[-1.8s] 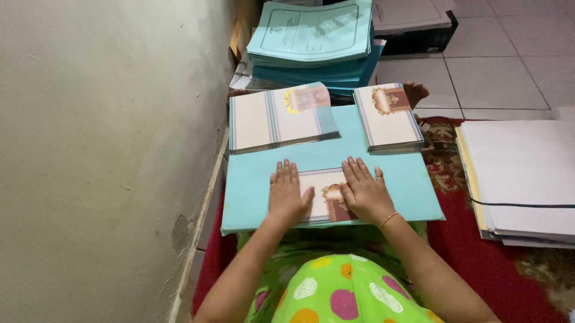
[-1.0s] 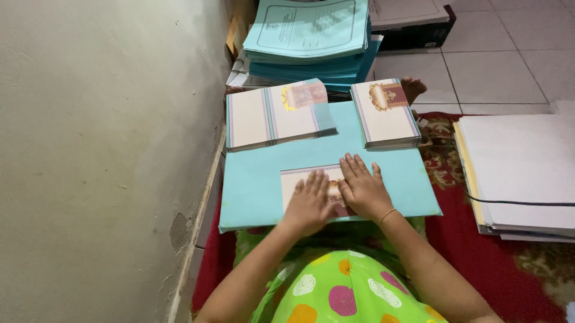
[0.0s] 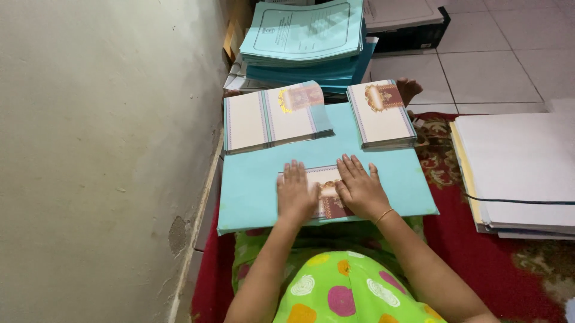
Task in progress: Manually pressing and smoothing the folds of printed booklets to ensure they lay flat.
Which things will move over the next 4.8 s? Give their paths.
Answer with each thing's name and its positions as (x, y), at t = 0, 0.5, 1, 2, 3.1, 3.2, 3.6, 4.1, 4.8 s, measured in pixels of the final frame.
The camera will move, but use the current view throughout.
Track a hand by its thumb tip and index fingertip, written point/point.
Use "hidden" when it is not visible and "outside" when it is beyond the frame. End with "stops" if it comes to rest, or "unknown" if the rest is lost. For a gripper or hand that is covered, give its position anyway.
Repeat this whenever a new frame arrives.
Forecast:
cream booklet with gold and maroon ornament: (320, 193) (320, 193) (320, 192) (319, 193) (320, 193) (318, 193) (318, 199) (317, 195) (368, 127)
left hand: (319, 184)/(302, 165) (309, 183)/(290, 167) (308, 183)/(288, 166) (324, 192)/(309, 171) (294, 182)/(272, 170) (290, 183)/(267, 168) (313, 232)/(295, 192) (265, 185)/(273, 182) (343, 143)/(336, 124)
right hand: (335, 183)/(337, 163) (335, 182)/(336, 162) (335, 182)/(336, 163) (334, 181)/(335, 162) (344, 179)/(348, 161) (356, 177)/(363, 158) (346, 232)/(343, 200) (362, 182)/(351, 178) (388, 150)/(415, 127)

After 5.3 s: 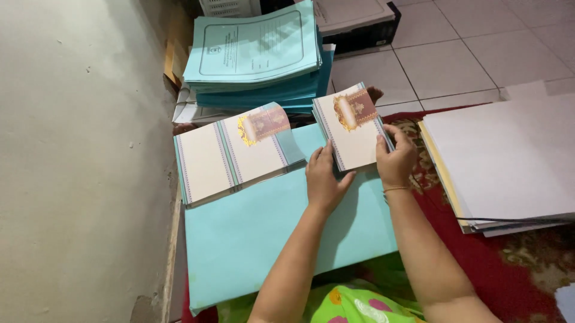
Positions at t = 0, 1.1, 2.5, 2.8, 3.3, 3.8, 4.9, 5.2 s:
cream booklet with teal stripes and gold ornament: (236, 154) (236, 154) (232, 150) (231, 151) (242, 177) (281, 241) (282, 238) (280, 236)
left hand: (353, 174)/(328, 141) (302, 164)/(287, 147) (227, 190)/(228, 176) (223, 188)/(225, 177) (245, 217)/(242, 206) (302, 240)/(277, 212) (298, 239)/(271, 211) (295, 239)/(270, 211)
right hand: (378, 136)/(383, 125) (357, 141)/(359, 127) (292, 159)/(286, 156) (289, 159)/(285, 160) (312, 177)/(305, 176) (369, 254)/(360, 252) (295, 209)/(310, 178) (314, 251)/(328, 213)

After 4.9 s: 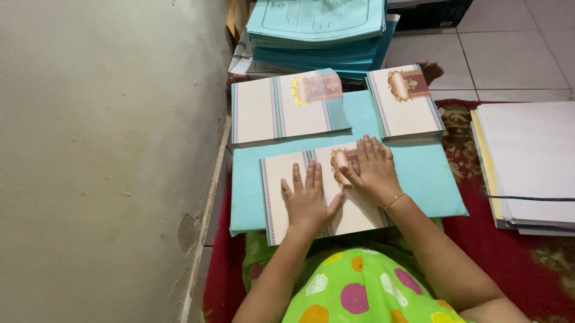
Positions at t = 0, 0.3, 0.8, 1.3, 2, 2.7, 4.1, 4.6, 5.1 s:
left hand: (342, 193)/(319, 166) (339, 193)/(317, 166) (338, 196)/(318, 167) (339, 197)/(319, 167) (338, 188)/(313, 159) (338, 182)/(315, 157) (355, 211)/(338, 177) (336, 180)/(316, 151) (329, 174)/(314, 150)
right hand: (340, 169)/(358, 144) (353, 208)/(371, 178) (344, 175)/(359, 151) (347, 192)/(365, 163) (339, 178)/(356, 150) (334, 164)/(351, 139) (337, 166)/(354, 142) (342, 166)/(355, 143) (342, 167)/(354, 143)

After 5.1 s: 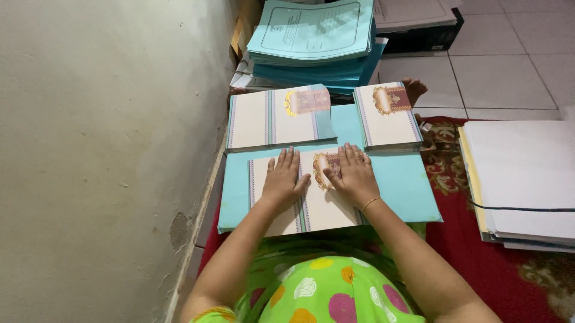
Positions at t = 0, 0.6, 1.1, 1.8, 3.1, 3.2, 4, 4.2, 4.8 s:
left hand: (310, 175)/(299, 154) (312, 174)/(297, 154) (319, 175)/(302, 155) (328, 182)/(305, 159) (352, 211)/(332, 183) (349, 209)/(330, 183) (316, 171)/(294, 153) (333, 187)/(309, 164) (333, 192)/(310, 169)

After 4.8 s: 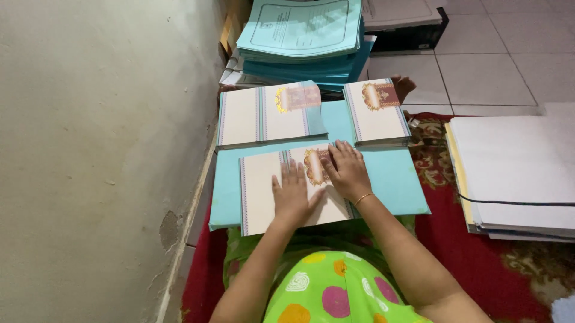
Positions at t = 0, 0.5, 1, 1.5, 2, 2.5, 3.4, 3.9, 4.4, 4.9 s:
left hand: (325, 188)/(302, 165) (315, 178)/(290, 158) (324, 187)/(296, 163) (318, 184)/(299, 163) (317, 186)/(298, 164) (318, 185)/(298, 163) (319, 188)/(298, 165) (317, 224)/(323, 190) (335, 232)/(337, 201) (339, 238)/(333, 199)
right hand: (320, 160)/(328, 148) (319, 160)/(327, 147) (329, 219)/(340, 189) (318, 174)/(332, 152) (316, 175)/(332, 152) (324, 213)/(340, 183) (314, 166)/(330, 145) (314, 163)/(329, 144) (318, 161)/(330, 145) (320, 160)/(329, 148)

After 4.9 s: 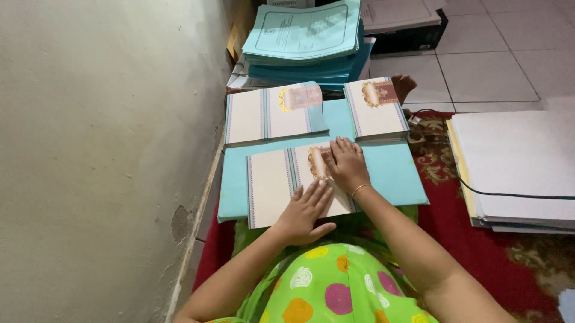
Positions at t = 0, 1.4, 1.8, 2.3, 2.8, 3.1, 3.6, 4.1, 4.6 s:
cream booklet with teal stripes and gold ornament: (301, 183) (301, 183) (301, 183) (302, 181) (317, 170) (341, 163) (323, 177) stops
left hand: (339, 225)/(334, 190) (300, 162)/(283, 146) (338, 206)/(328, 175) (299, 223)/(280, 190) (321, 210)/(300, 174) (364, 221)/(341, 168) (262, 161)/(278, 151) (321, 167)/(306, 150) (318, 167)/(306, 150)
right hand: (321, 154)/(330, 143) (323, 152)/(329, 144) (323, 152)/(329, 144) (324, 151)/(328, 143) (326, 154)/(327, 143) (347, 153)/(340, 146) (325, 157)/(324, 144) stops

